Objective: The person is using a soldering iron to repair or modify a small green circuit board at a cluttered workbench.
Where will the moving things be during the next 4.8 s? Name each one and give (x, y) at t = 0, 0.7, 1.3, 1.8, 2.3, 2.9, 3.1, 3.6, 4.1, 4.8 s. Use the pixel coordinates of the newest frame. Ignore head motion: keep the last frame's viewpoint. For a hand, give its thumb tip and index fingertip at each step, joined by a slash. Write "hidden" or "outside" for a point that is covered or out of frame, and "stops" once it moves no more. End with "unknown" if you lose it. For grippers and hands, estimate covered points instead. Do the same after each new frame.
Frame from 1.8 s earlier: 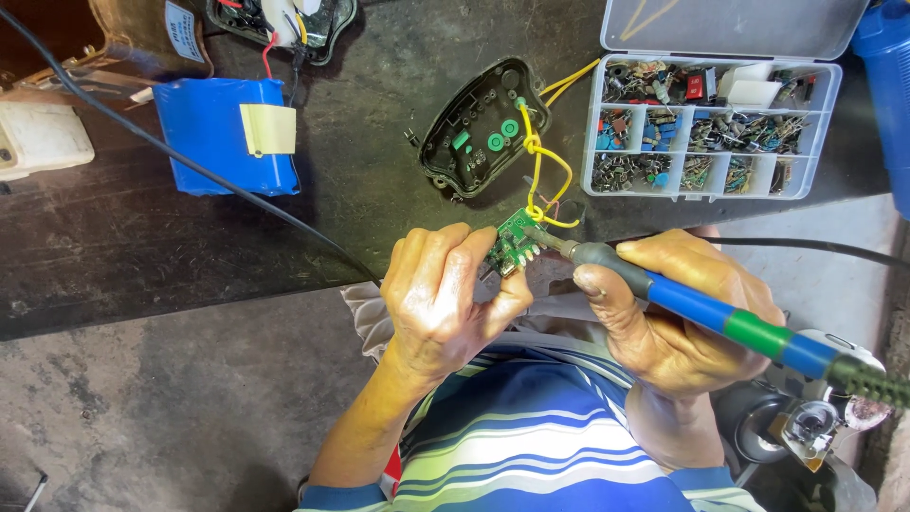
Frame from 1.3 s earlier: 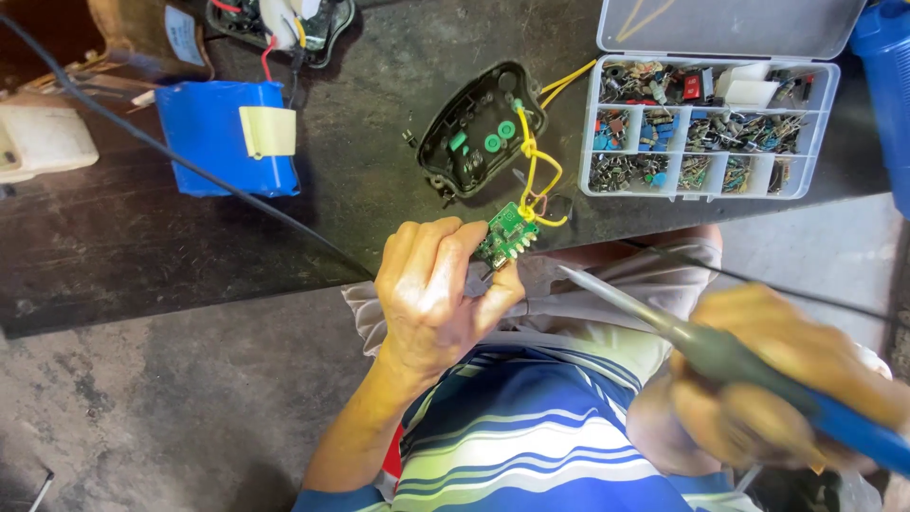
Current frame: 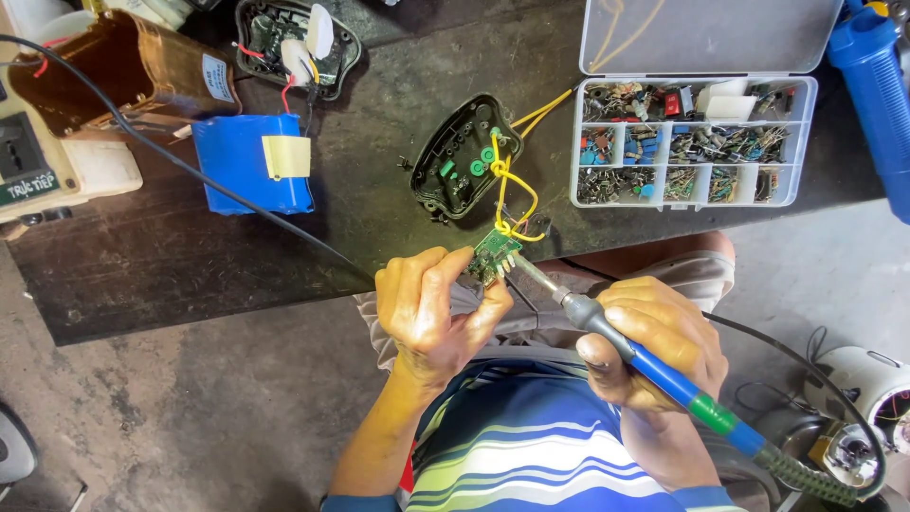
blue soldering iron: (657, 373) (628, 353) (616, 353) (628, 353) (624, 350) (617, 353) (611, 354) (621, 352) (626, 351) (635, 359)
left hand: (495, 267)/(470, 256) (491, 266)/(467, 257) (489, 269)/(464, 258) (476, 270)/(461, 257) (474, 268)/(459, 256) (479, 269)/(460, 258) (484, 271)/(460, 258) (493, 277)/(469, 257) (499, 280)/(471, 259) (501, 279)/(473, 259)
right hand: (580, 345)/(613, 320) (552, 322)/(586, 297) (545, 320)/(574, 300) (563, 323)/(590, 299) (559, 320)/(587, 297) (546, 322)/(578, 297) (540, 320)/(570, 297) (545, 309)/(579, 294) (548, 315)/(587, 293) (558, 318)/(595, 299)

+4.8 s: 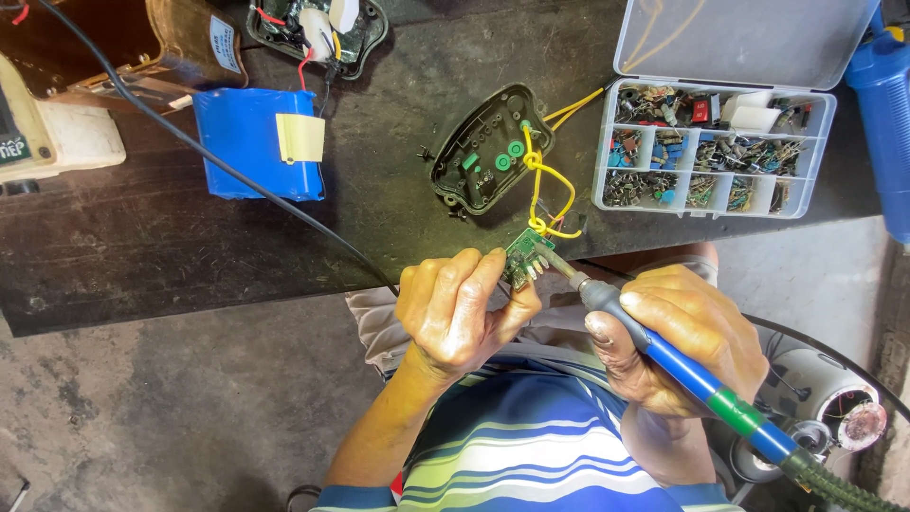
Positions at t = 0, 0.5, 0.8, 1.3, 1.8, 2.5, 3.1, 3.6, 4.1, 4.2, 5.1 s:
blue soldering iron: (678, 367) (808, 440) (825, 453) (744, 416) (694, 353) (680, 346) (694, 302) (672, 316) (658, 323) (660, 319) (687, 307)
small green circuit board: (526, 257) (535, 293) (531, 262) (530, 265) (526, 264) (524, 266) (522, 267) stops
left hand: (528, 279)/(499, 258) (540, 324)/(497, 291) (531, 282)/(501, 263) (528, 275)/(504, 263) (524, 276)/(501, 266) (523, 277)/(498, 269) (522, 278)/(496, 268) (524, 277)/(497, 267) (520, 277)/(496, 265) stops
right hand: (597, 322)/(634, 304) (761, 412)/(794, 407) (763, 410)/(806, 414) (668, 388)/(682, 352) (615, 318)/(646, 300) (588, 316)/(623, 304) (601, 284)/(647, 263) (583, 295)/(632, 268) (575, 302)/(613, 274) (578, 297)/(619, 269) (595, 272)/(639, 268)

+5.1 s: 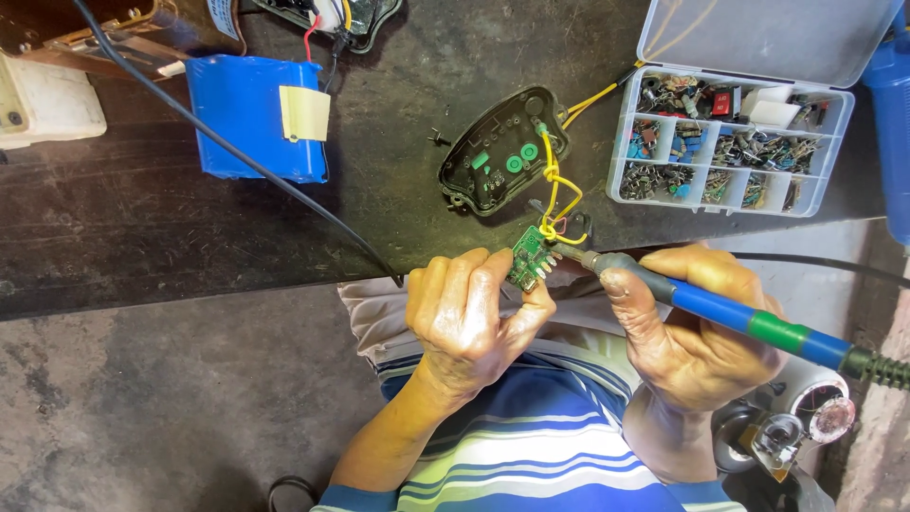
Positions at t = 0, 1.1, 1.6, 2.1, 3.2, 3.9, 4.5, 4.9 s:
blue soldering iron: (708, 306) (716, 317) (879, 461) (792, 410) (696, 356) (701, 331) (690, 346) (695, 355)
small green circuit board: (530, 259) (537, 264) (541, 280) (544, 261) stops
left hand: (528, 272)/(507, 259) (534, 275)/(514, 263) (553, 318)/(505, 280) (527, 273)/(517, 261) (536, 271)/(517, 263) stops
right hand: (613, 267)/(658, 264) (621, 279)/(665, 271) (868, 499)/(871, 426) (708, 385)/(713, 352) (613, 315)/(646, 305) (610, 291)/(655, 288) (600, 307)/(645, 291) (604, 315)/(650, 300)

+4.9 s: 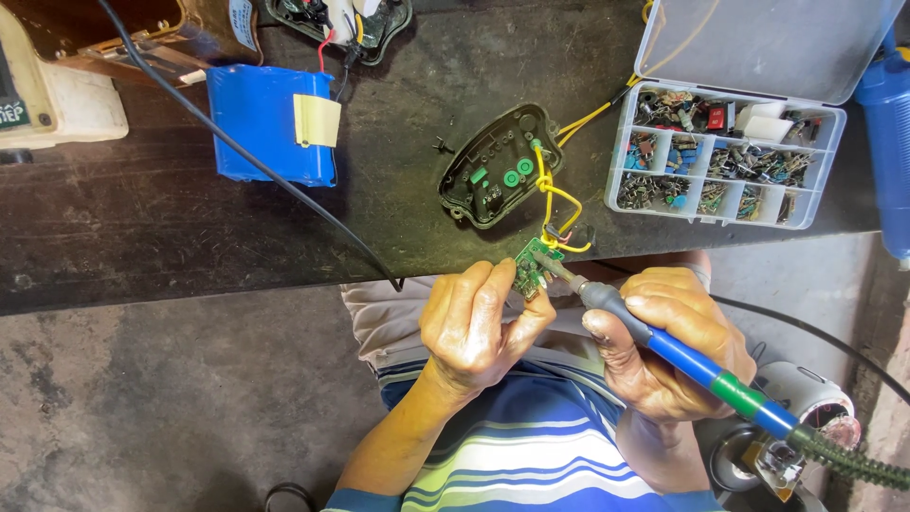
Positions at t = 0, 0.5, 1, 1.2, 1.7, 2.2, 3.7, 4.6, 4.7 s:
blue soldering iron: (682, 357) (728, 386) (786, 452) (741, 428) (696, 372) (686, 362) (683, 359) (765, 451) (772, 467)
left hand: (530, 279)/(511, 266) (548, 306)/(513, 278) (522, 277)/(512, 263) (520, 279)/(512, 264) (531, 280)/(515, 264) stops
right hand: (596, 317)/(640, 303) (631, 354)/(657, 329) (717, 447)/(759, 409) (650, 395)/(660, 364) (620, 334)/(653, 318) (613, 326)/(647, 310) (601, 316)/(641, 305) (693, 426)/(733, 410) (690, 420)/(763, 427)

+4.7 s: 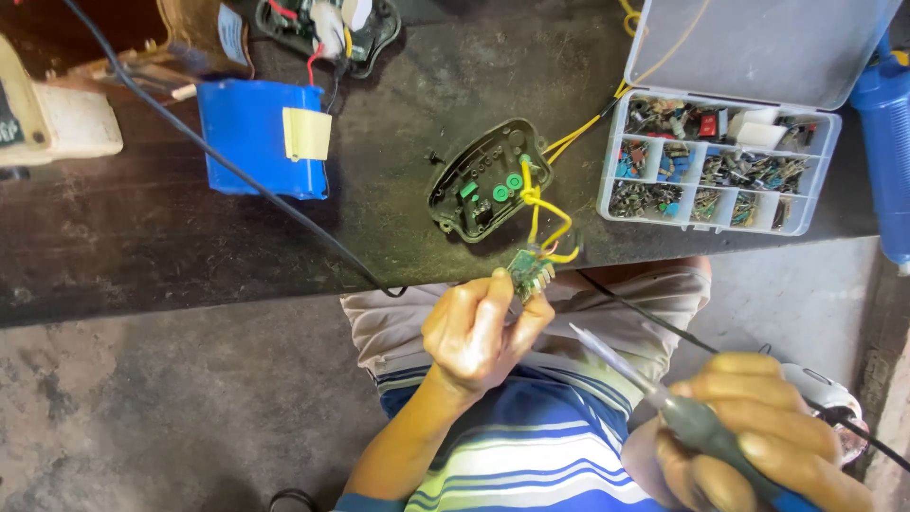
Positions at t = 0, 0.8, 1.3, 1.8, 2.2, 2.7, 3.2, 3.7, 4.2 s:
blue soldering iron: (761, 481) (851, 511) (906, 505) (695, 422) (636, 352) (646, 339) (663, 336) (639, 336) (646, 332)
small green circuit board: (529, 273) (545, 293) (537, 274) (559, 287) (576, 279) (589, 259) (596, 238) (588, 249) (605, 246)
left hand: (524, 285)/(504, 272) (531, 303)/(516, 285) (521, 295)/(511, 273) (568, 317)/(532, 282) (537, 314)/(554, 286) (449, 212)/(462, 208) (422, 120)/(455, 106) (441, 156)/(448, 151) (577, 257)/(577, 243)
right hand: (680, 432)/(751, 440) (779, 479)/(828, 465) (877, 511)/(875, 452) (686, 354)/(644, 319) (553, 305)/(624, 318) (577, 291)/(652, 306) (577, 276)/(667, 285) (570, 278)/(626, 293) (595, 267)/(635, 292)

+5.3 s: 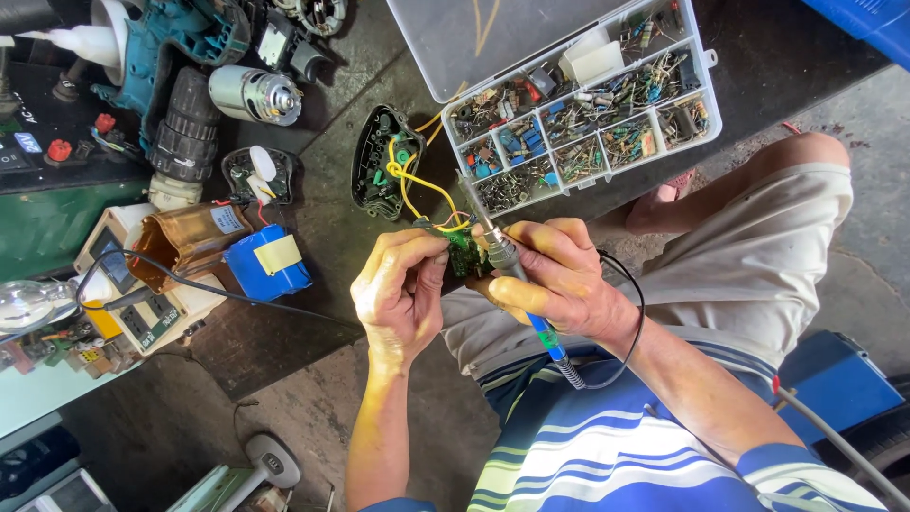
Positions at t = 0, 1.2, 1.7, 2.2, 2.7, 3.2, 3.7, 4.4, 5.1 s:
blue soldering iron: (533, 313) (533, 307) (535, 306) (528, 316) (517, 328) (517, 325) (519, 325) (507, 324) (613, 355)
small green circuit board: (464, 253) (469, 253) (467, 252) (457, 259) (447, 262) (447, 264) (449, 267) (443, 269) (422, 265)
left hand: (440, 248)/(446, 243) (449, 243)/(454, 238) (428, 258)/(432, 237) (457, 271)/(445, 248) (453, 275)/(441, 259) (448, 280)/(435, 268) (445, 286)/(433, 274) (449, 291)/(439, 271) (423, 295)/(406, 278)
right hand: (485, 270)/(488, 287) (489, 276)/(495, 289) (490, 272)/(498, 289) (465, 288)/(492, 293) (453, 278)/(487, 302) (454, 270)/(486, 301) (457, 261)/(483, 293) (461, 257)/(470, 296) (604, 315)/(552, 264)

